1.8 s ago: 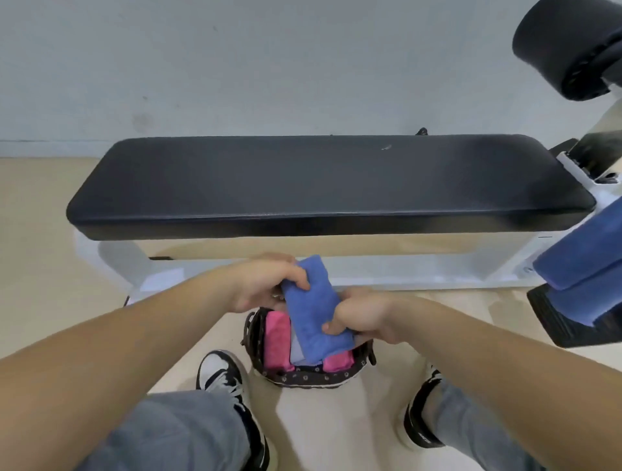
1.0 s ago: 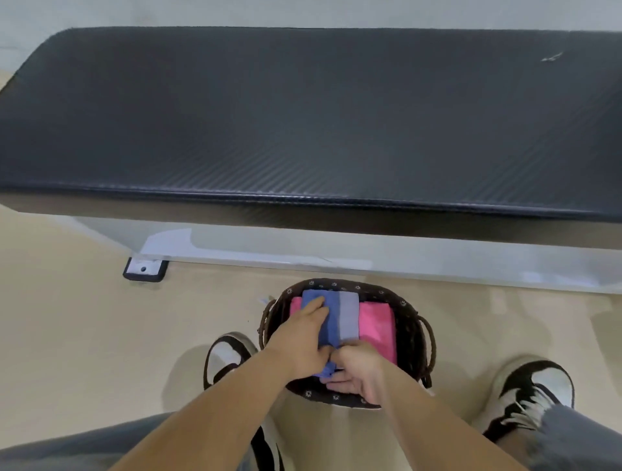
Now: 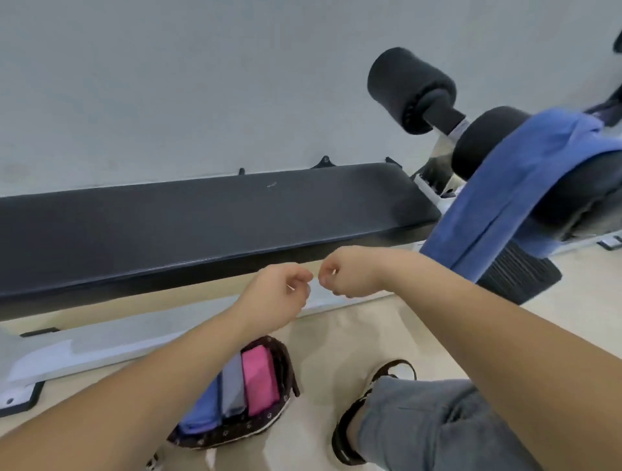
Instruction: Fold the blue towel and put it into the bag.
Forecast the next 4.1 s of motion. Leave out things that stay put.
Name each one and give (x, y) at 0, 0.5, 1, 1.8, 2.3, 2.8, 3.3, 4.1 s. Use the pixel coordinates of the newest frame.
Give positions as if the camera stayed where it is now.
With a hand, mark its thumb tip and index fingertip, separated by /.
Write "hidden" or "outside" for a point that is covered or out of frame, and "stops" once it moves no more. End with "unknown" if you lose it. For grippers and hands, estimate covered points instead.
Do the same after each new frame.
blue towel: (515, 180) (531, 167) (425, 168) (231, 277) (212, 278) (241, 283) (216, 256) (203, 230)
left hand: (302, 285)/(313, 280) (474, 211)/(472, 209) (396, 194)/(385, 178) (194, 227)/(203, 229) (122, 233)/(148, 235) (101, 268)/(131, 269) (62, 233)/(98, 224) (109, 201)/(118, 178)
right hand: (326, 277)/(320, 286) (491, 191)/(487, 212) (409, 175)/(398, 155) (224, 209)/(235, 229) (298, 248)/(286, 252) (351, 217)/(343, 205) (328, 193)/(317, 186) (260, 167)/(256, 156)

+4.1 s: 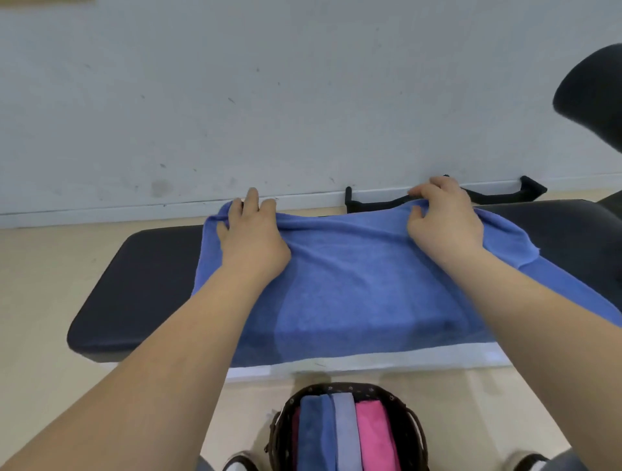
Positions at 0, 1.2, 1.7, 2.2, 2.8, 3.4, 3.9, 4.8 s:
blue towel: (355, 282) (367, 285) (369, 279) (452, 290) (520, 293) (432, 285) (388, 264) (406, 292)
left hand: (263, 240)/(269, 215) (357, 252)/(345, 251) (549, 262)/(506, 256) (550, 170)/(532, 186) (574, 175)/(583, 175) (420, 169)/(425, 174) (286, 174)/(288, 186) (342, 257)/(347, 245)
right hand: (422, 208)/(413, 193) (439, 236)/(442, 222) (527, 307)/(561, 297) (547, 295)/(593, 295) outside (511, 235)/(551, 267) (306, 247)/(326, 275) (482, 295)/(492, 296)

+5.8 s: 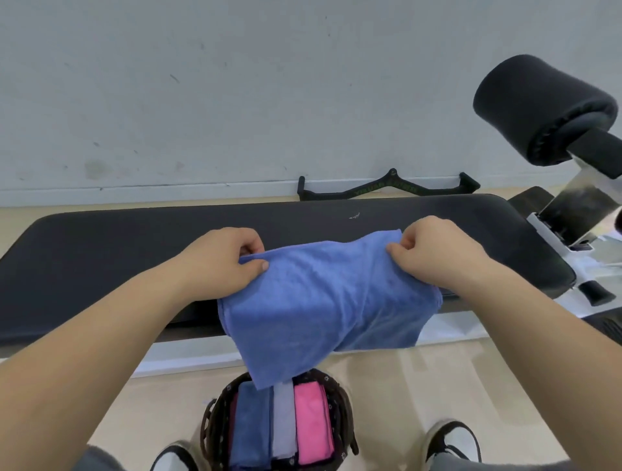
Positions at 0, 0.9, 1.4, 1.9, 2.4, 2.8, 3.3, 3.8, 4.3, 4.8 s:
blue towel: (328, 301) (329, 300) (326, 303) (319, 314) (322, 312) (320, 317) (319, 334) (321, 321) (314, 288) (308, 272)
left hand: (262, 261)/(261, 263) (258, 269)/(253, 272) (254, 265)/(234, 288) (244, 285)/(229, 286) (241, 277)/(233, 270) (239, 276)/(242, 276) (230, 286)/(223, 293) (199, 242)/(213, 248) (222, 216)/(230, 219) (236, 222)/(231, 190)
right hand: (396, 244)/(407, 257) (387, 230)/(387, 233) (404, 236)/(399, 235) (402, 257)/(404, 258) (393, 252)/(398, 246) (394, 260)/(391, 251) (423, 286)/(435, 290) (453, 240)/(441, 240) (388, 218)/(396, 216) (356, 205)/(347, 191)

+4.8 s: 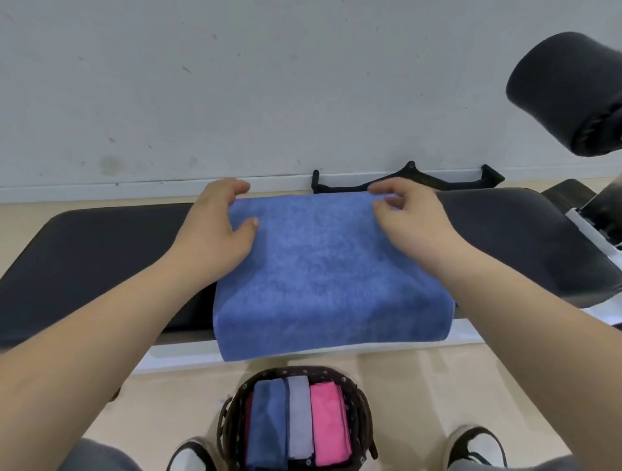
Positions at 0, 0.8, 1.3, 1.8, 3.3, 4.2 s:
blue towel: (328, 272) (323, 273) (323, 273) (324, 290) (333, 264) (332, 268)
left hand: (253, 219)/(247, 185) (278, 332)/(278, 280) (242, 382)/(211, 388) (224, 377)/(229, 367) (243, 226)/(244, 238) (270, 242)/(258, 244)
right hand: (380, 201)/(370, 186) (332, 326)/(350, 262) (321, 321)/(349, 271) (298, 400)/(300, 324) (424, 223)/(418, 237) (382, 242)/(386, 218)

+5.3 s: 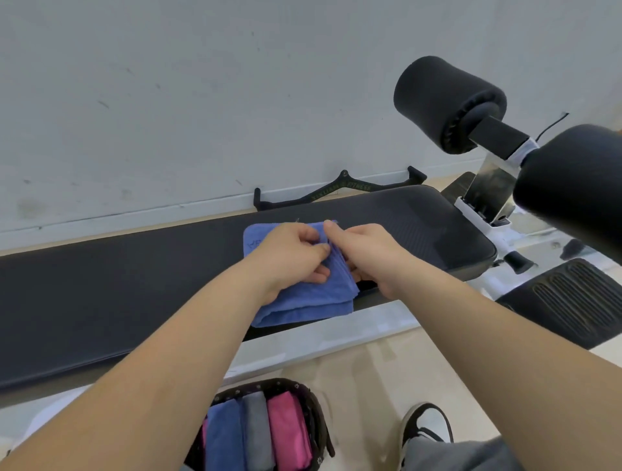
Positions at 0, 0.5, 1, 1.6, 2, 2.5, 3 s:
blue towel: (301, 275) (296, 274) (287, 268) (306, 269) (278, 318) (258, 426) (266, 426)
left hand: (328, 247)/(331, 246) (276, 251)/(252, 281) (273, 244)/(260, 241) (314, 250)/(303, 235) (297, 312)/(292, 308) (257, 419)/(261, 403) (258, 447)/(256, 416)
right hand: (323, 227)/(337, 251) (316, 255)/(321, 262) (284, 290)/(285, 253) (321, 247)/(326, 265) (296, 315)/(300, 336) outside/(258, 465) (271, 458)/(266, 447)

